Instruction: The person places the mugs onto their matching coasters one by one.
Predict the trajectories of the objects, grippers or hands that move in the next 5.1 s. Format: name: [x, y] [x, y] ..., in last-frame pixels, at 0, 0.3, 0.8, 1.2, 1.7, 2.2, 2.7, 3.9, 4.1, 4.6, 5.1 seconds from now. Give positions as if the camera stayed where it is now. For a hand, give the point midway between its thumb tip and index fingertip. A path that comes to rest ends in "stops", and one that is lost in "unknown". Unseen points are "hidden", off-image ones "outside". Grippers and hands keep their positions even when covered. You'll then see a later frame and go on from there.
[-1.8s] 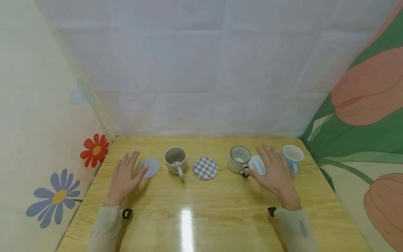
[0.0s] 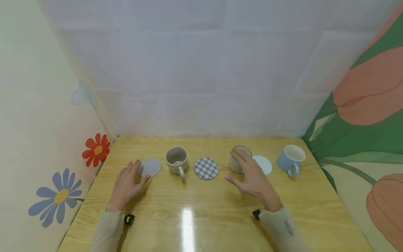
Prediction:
right hand: [231, 165] [227, 166] [221, 169] [214, 170] [210, 170] [205, 170] [199, 172] [190, 174] [188, 175] [184, 177] [183, 177]

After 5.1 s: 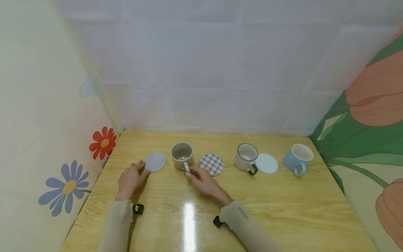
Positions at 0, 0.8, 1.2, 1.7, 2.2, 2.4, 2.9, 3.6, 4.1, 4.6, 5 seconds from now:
gray ceramic mug: [183, 155] [183, 155] [182, 155] [182, 156] [183, 155] [183, 156] [182, 155] [182, 153] [179, 153] [176, 152] [175, 152]
right hand: [187, 173] [185, 172] [186, 172] [186, 173] [186, 173] [186, 173] [186, 173] [186, 171] [184, 172] [181, 171] [179, 170]

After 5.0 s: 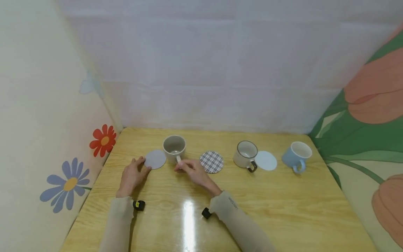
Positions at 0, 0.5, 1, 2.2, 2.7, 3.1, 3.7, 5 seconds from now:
gray ceramic mug: [175, 149] [173, 148] [171, 147] [166, 145] [162, 145] [161, 145] [158, 145] [155, 149]
right hand: [179, 167] [177, 167] [176, 166] [170, 164] [166, 164] [164, 163] [162, 164] [158, 167]

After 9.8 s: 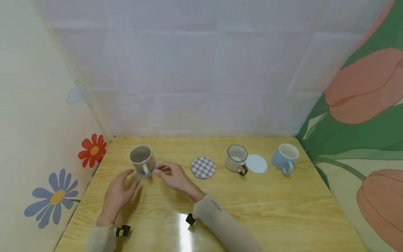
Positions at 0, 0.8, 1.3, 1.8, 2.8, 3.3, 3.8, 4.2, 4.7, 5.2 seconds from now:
left hand: [137, 177] [142, 179] [146, 178] [148, 178] [153, 173] [161, 172] [169, 172] [175, 171] [181, 171] [188, 171]
right hand: [157, 172] [167, 171] [176, 169] [182, 171] [205, 165] [221, 159] [234, 156] [241, 156] [247, 157] [253, 158]

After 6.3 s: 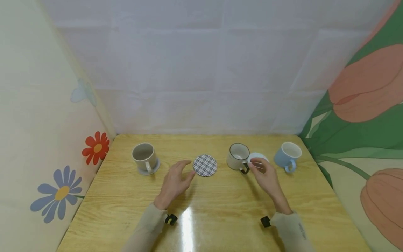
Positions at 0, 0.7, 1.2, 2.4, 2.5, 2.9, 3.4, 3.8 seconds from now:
right hand: [254, 163] [253, 165] [252, 166] [248, 168] stops

